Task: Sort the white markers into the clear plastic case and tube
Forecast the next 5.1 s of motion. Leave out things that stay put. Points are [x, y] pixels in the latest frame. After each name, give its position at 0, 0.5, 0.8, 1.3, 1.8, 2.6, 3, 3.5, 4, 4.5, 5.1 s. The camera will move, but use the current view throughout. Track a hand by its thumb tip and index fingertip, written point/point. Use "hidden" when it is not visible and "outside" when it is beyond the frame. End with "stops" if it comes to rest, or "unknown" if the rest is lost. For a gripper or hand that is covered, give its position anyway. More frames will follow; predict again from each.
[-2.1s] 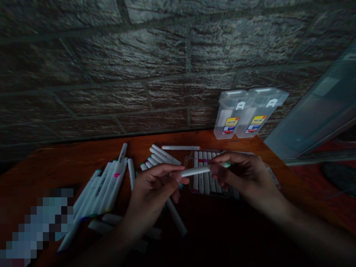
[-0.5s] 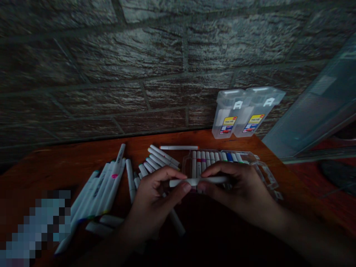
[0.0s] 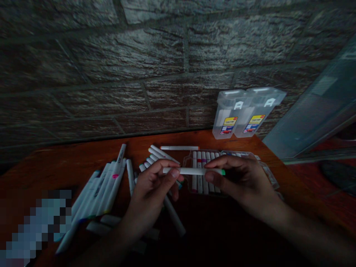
white marker with green ends: [194, 171] [190, 169] [190, 170] [190, 170] [191, 164] [196, 167] [199, 167] [201, 169] [201, 173] [199, 170] [198, 173]
left hand: [181, 167]/[180, 169] [173, 163]/[176, 166] [172, 163]/[175, 165] [171, 162]/[175, 163] [168, 163]/[178, 161] [176, 177]/[186, 160] [178, 177]/[188, 164] [180, 176]/[187, 165] [182, 177]/[188, 173] [186, 179]/[189, 169] [179, 171]/[185, 167]
right hand: [205, 175]/[203, 171] [208, 173]/[200, 170] [209, 173]/[199, 165] [213, 167]/[200, 165] [216, 157]/[210, 164] [218, 154]/[216, 156] [221, 151]/[218, 157] [225, 150]/[217, 155] [225, 156]/[217, 161] [221, 153]/[217, 159] [208, 169]/[210, 175]

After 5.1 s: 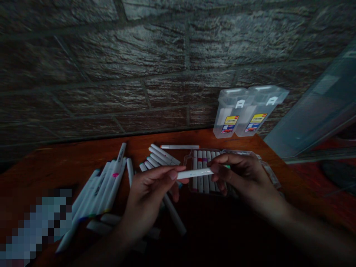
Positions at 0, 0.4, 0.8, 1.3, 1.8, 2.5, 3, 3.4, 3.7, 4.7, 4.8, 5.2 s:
white marker with green ends: [199, 172] [200, 182] [202, 190] [205, 190] [199, 186] [188, 176] [185, 172] [178, 169] [178, 170] [203, 209] stops
left hand: [179, 171]/[186, 166] [191, 184]/[193, 178] [198, 197]/[201, 185] [194, 194]/[206, 189] [192, 185]/[194, 185] [173, 164]/[177, 171] [169, 160]/[171, 167] [166, 157]/[167, 156] [168, 162]/[171, 160] [203, 216]/[216, 200] stops
right hand: [209, 168]/[211, 174] [200, 187]/[200, 180] [200, 195]/[201, 190] [198, 196]/[205, 193] [199, 192]/[201, 189] [204, 183]/[201, 179] [206, 185]/[199, 172] [203, 186]/[192, 173] [199, 185]/[192, 178] [200, 195]/[191, 193] stops

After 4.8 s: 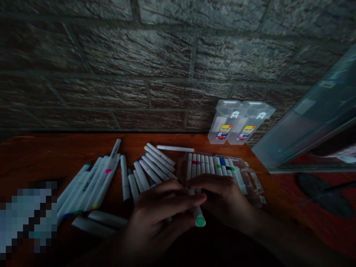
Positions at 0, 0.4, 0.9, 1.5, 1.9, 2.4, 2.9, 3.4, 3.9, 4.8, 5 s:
white marker with green ends: [196, 208] [196, 210] [194, 208] [186, 193] [181, 195] [192, 201] [195, 195] [196, 197] [198, 196] [259, 165] [251, 178]
left hand: [196, 214]/[210, 199] [196, 214]/[207, 198] [196, 209]/[205, 198] [190, 196]/[196, 188] [180, 167]/[183, 174] [185, 179]/[193, 182] [188, 188]/[195, 183] [186, 187]/[192, 179] [181, 187]/[189, 172] [241, 200]/[248, 200] [252, 210]/[258, 206]
right hand: [193, 196]/[185, 193] [194, 196]/[186, 193] [194, 200]/[186, 197] [191, 212]/[179, 201] [204, 225]/[176, 201] [197, 214]/[182, 188] [200, 212]/[191, 184] [200, 213]/[188, 187] [193, 200]/[184, 183] [256, 155]/[251, 141] [244, 161]/[241, 153]

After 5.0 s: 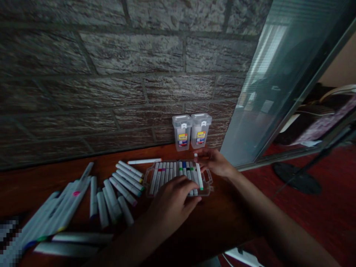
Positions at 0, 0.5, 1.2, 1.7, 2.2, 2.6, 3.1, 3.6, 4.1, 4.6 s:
left hand: [196, 196]/[199, 193] [200, 191]/[198, 193] [201, 193]/[201, 194] [203, 193]/[203, 194] [204, 195]/[203, 195] [171, 186]/[169, 188] [112, 172]/[116, 177] [117, 175]/[120, 180] [109, 173]/[113, 175] [76, 169]/[77, 171]

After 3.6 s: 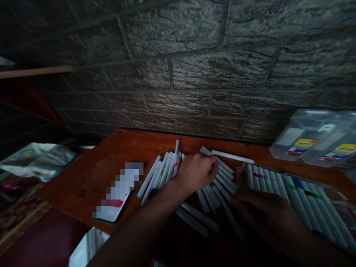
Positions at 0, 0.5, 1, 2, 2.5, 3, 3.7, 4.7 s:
white marker with lime ends: [212, 196] [212, 196] [212, 196] [212, 196] [212, 196] [212, 196] [217, 183] [290, 166]
left hand: [215, 164]/[213, 168] [203, 158]/[204, 161] [175, 143]/[172, 144] [183, 146]/[182, 147] [193, 155]/[194, 157] [193, 161]/[197, 163] [207, 159]/[209, 160] [259, 157]/[253, 152]
right hand: [236, 201]/[235, 209] [239, 203]/[235, 211] [238, 203]/[234, 210] [231, 214]/[230, 221] [229, 218]/[222, 218] [216, 217]/[211, 207] [233, 203]/[233, 209] [308, 175]/[301, 167]

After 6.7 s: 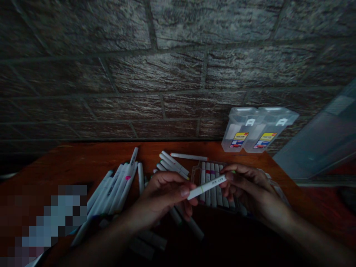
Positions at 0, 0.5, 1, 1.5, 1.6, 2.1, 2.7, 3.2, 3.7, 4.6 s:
white marker with lime ends: [209, 186] [209, 185] [212, 183] [212, 181] [211, 181] [212, 182] [213, 182] [213, 180] [214, 180] [211, 184]
left hand: [191, 189]/[194, 188] [199, 204]/[197, 187] [191, 188]/[195, 186] [195, 197]/[196, 182] [195, 199]/[196, 181] [190, 192]/[196, 181] [194, 196]/[195, 181] [193, 190]/[193, 180] [192, 181]/[191, 180] [196, 186]/[189, 186]
right hand: [226, 175]/[223, 177] [226, 175]/[225, 176] [230, 174]/[226, 176] [231, 173]/[228, 174] [231, 172]/[228, 175] [231, 173]/[229, 176] [231, 174]/[229, 175] [232, 175]/[229, 174] [228, 178]/[227, 178] [224, 183]/[224, 185]

